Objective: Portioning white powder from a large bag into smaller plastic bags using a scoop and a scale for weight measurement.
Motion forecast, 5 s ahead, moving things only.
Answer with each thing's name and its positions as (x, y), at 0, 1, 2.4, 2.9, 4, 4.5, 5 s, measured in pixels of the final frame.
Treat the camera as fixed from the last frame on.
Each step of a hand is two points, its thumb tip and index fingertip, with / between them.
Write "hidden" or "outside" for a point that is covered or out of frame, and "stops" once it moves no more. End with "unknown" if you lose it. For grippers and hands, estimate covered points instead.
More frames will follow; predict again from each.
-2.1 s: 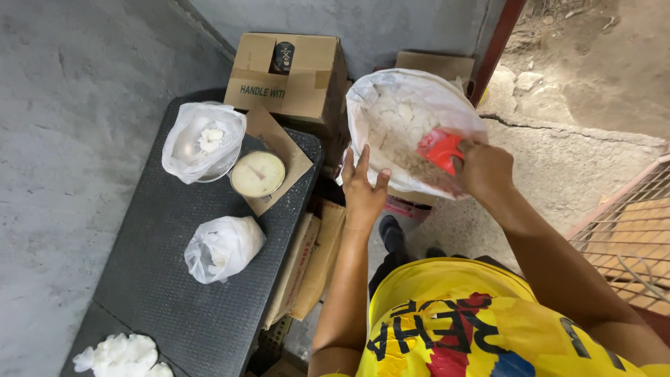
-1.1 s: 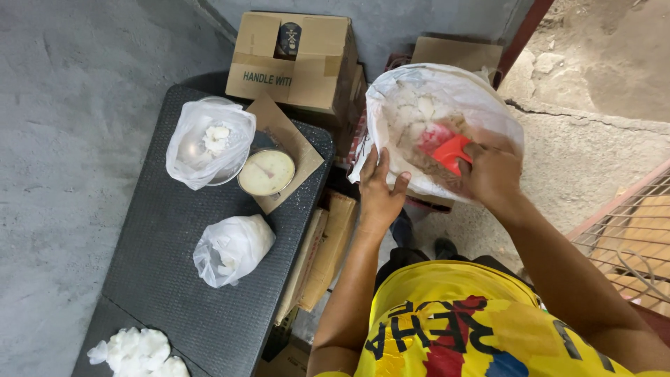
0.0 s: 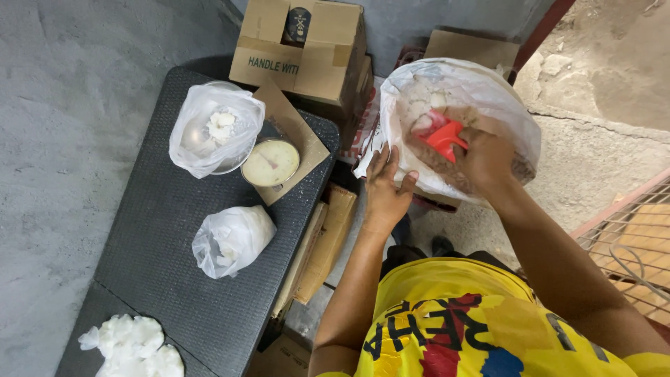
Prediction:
red plastic scoop: (443, 137) (416, 129) (339, 159) (189, 147) (351, 119) (457, 152) (477, 154)
left hand: (415, 176)/(396, 149) (411, 175)/(394, 151) (295, 205)/(251, 191) (203, 191)/(180, 177) (256, 187)/(206, 166) (440, 188)/(431, 169) (428, 187)/(409, 167)
right hand: (452, 148)/(458, 139) (430, 140)/(431, 133) (361, 167)/(373, 147) (206, 153)/(202, 140) (377, 113)/(380, 115) (477, 152)/(481, 157) (491, 157)/(502, 151)

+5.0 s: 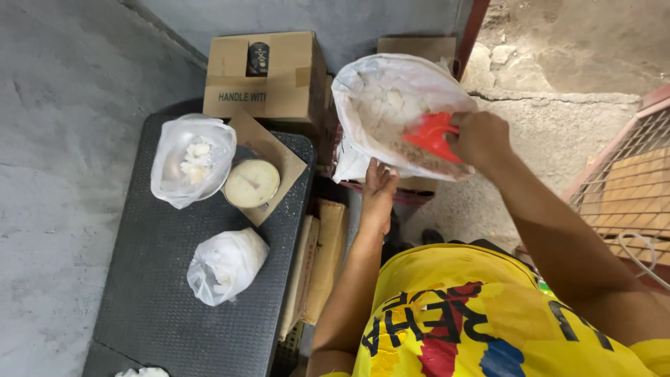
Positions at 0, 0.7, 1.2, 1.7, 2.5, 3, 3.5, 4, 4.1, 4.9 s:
red plastic scoop: (432, 135) (407, 115) (393, 113) (387, 110) (377, 121) (388, 122) (396, 108) (302, 142) (272, 151) (163, 163)
left hand: (394, 173)/(375, 159) (379, 153)/(349, 128) (374, 150)/(351, 129) (379, 152)/(355, 127) (372, 148)/(360, 133) (367, 147)/(359, 132) (354, 149)/(325, 129) (279, 192)/(240, 180) (254, 202)/(214, 191) (161, 209)/(157, 199)
right hand: (445, 136)/(454, 129) (418, 130)/(419, 126) (406, 125)/(407, 120) (398, 123)/(400, 113) (390, 136)/(390, 124) (398, 131)/(400, 118) (417, 119)/(424, 109) (324, 148)/(333, 134) (293, 155)/(303, 142) (176, 162)/(177, 159)

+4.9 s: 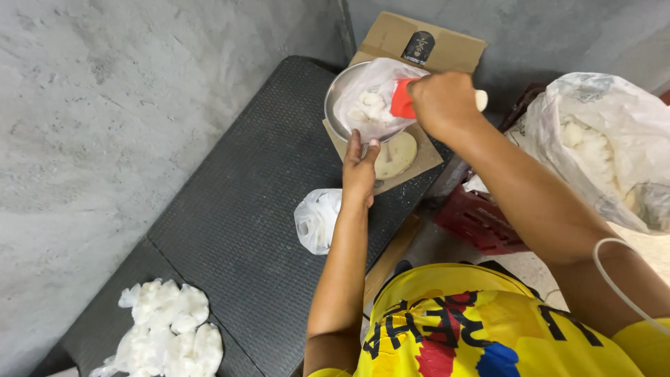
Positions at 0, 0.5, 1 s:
red plastic scoop: (406, 98) (461, 97) (665, 121)
left hand: (375, 140)/(356, 130) (413, 145)/(370, 118) (573, 168)/(534, 132)
right hand: (420, 103)/(424, 100) (484, 105)/(496, 92) outside

